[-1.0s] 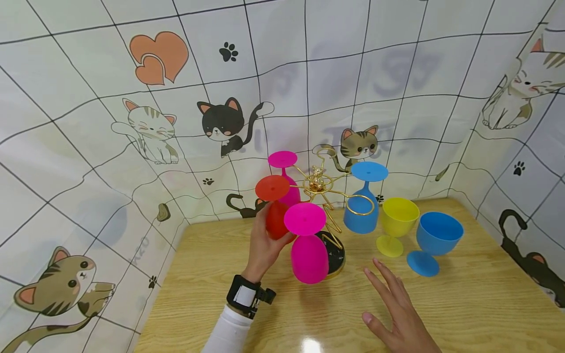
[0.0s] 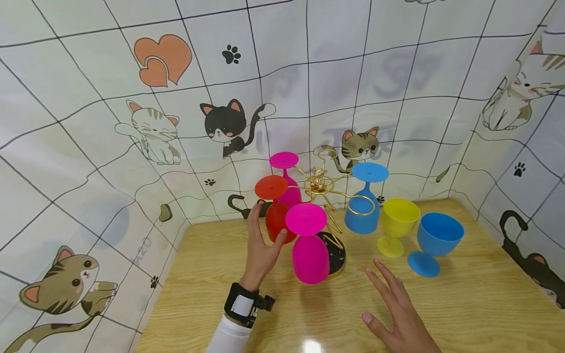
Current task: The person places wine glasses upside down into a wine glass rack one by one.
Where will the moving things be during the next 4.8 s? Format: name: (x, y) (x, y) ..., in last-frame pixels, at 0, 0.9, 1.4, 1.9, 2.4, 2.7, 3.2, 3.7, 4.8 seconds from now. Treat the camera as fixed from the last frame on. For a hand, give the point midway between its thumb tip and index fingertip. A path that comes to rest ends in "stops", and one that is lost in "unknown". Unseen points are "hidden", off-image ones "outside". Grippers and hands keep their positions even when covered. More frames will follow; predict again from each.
blue plastic wine glass: (435, 241) (435, 241) (435, 241) (435, 241) (435, 241) (435, 241) (436, 238) (442, 239) (408, 261)
left hand: (276, 217) (313, 297) (322, 307) (326, 311) (328, 315) (328, 315) (326, 314) (327, 316) (323, 312)
right hand: (366, 289) (361, 292) (380, 277) (417, 246) (445, 224) (455, 224) (451, 227) (454, 229) (417, 251)

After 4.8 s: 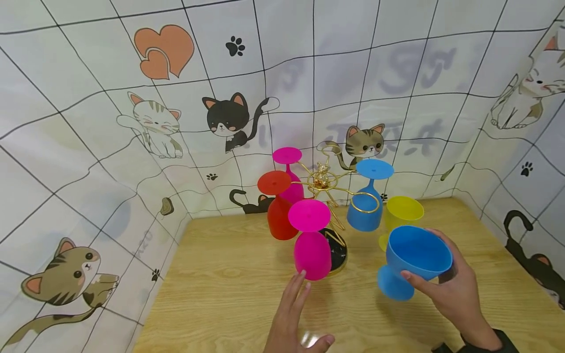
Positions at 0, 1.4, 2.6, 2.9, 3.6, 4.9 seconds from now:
blue plastic wine glass: (413, 261) (331, 306) (323, 303) (311, 296) (309, 299) (311, 300)
left hand: (325, 310) (332, 300) (327, 298) (322, 295) (334, 305) (339, 309)
right hand: (422, 250) (334, 293) (339, 295) (343, 296) (342, 303) (333, 301)

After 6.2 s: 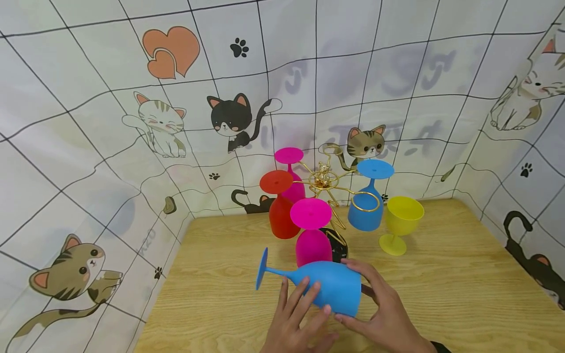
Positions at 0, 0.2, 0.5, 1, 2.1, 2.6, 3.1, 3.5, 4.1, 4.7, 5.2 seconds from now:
blue plastic wine glass: (321, 283) (325, 280) (329, 275) (321, 285) (304, 294) (304, 292) (308, 290) (318, 292) (333, 300) stops
left hand: (338, 323) (334, 330) (316, 315) (306, 288) (307, 287) (306, 283) (315, 284) (329, 292) (343, 305) stops
right hand: (343, 289) (348, 285) (355, 282) (349, 290) (332, 300) (337, 297) (337, 294) (335, 296) (331, 297) (332, 301) (330, 302)

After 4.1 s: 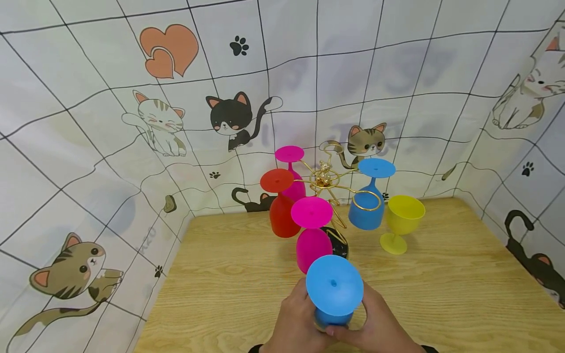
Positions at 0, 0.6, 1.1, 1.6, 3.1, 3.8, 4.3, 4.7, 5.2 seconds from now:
blue plastic wine glass: (335, 299) (337, 301) (336, 300) (338, 299) (381, 268) (429, 210) (440, 169) (445, 141) (424, 137)
left hand: (344, 304) (345, 305) (344, 307) (347, 306) (331, 299) (317, 294) (313, 293) (312, 291) (310, 288)
right hand: (332, 296) (333, 299) (332, 301) (335, 301) (386, 264) (429, 212) (442, 167) (450, 137) (430, 134)

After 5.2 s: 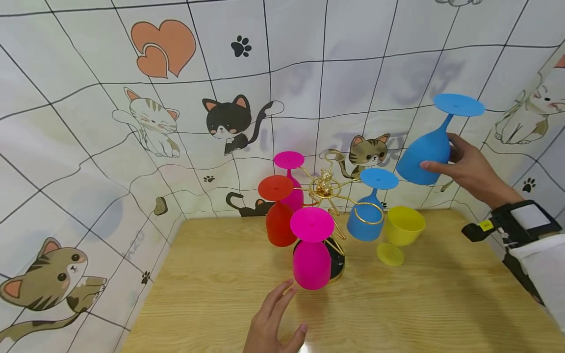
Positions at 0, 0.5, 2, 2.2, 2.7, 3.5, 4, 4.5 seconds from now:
blue plastic wine glass: (430, 150) (407, 153) (358, 174) (353, 176) (346, 181) (335, 186) stops
left hand: (306, 307) (306, 308) (299, 309) (297, 308) (294, 306) unknown
right hand: (437, 147) (413, 151) (365, 170) (358, 174) (352, 177) (340, 182) stops

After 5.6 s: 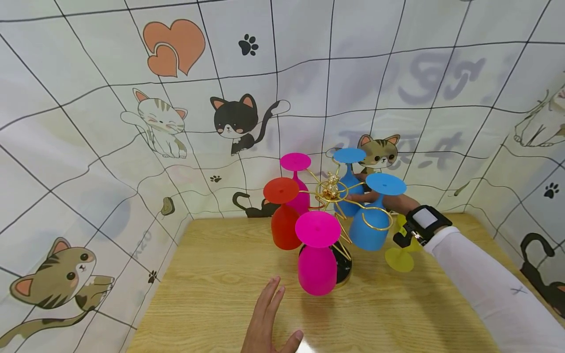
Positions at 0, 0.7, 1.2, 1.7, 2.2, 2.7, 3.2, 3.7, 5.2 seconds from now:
left hand: (296, 312) (297, 316) (298, 318) (305, 320) unknown
right hand: (354, 185) (378, 183) (417, 191) (434, 224) (424, 241) (392, 299) (379, 324) (380, 326) (426, 224)

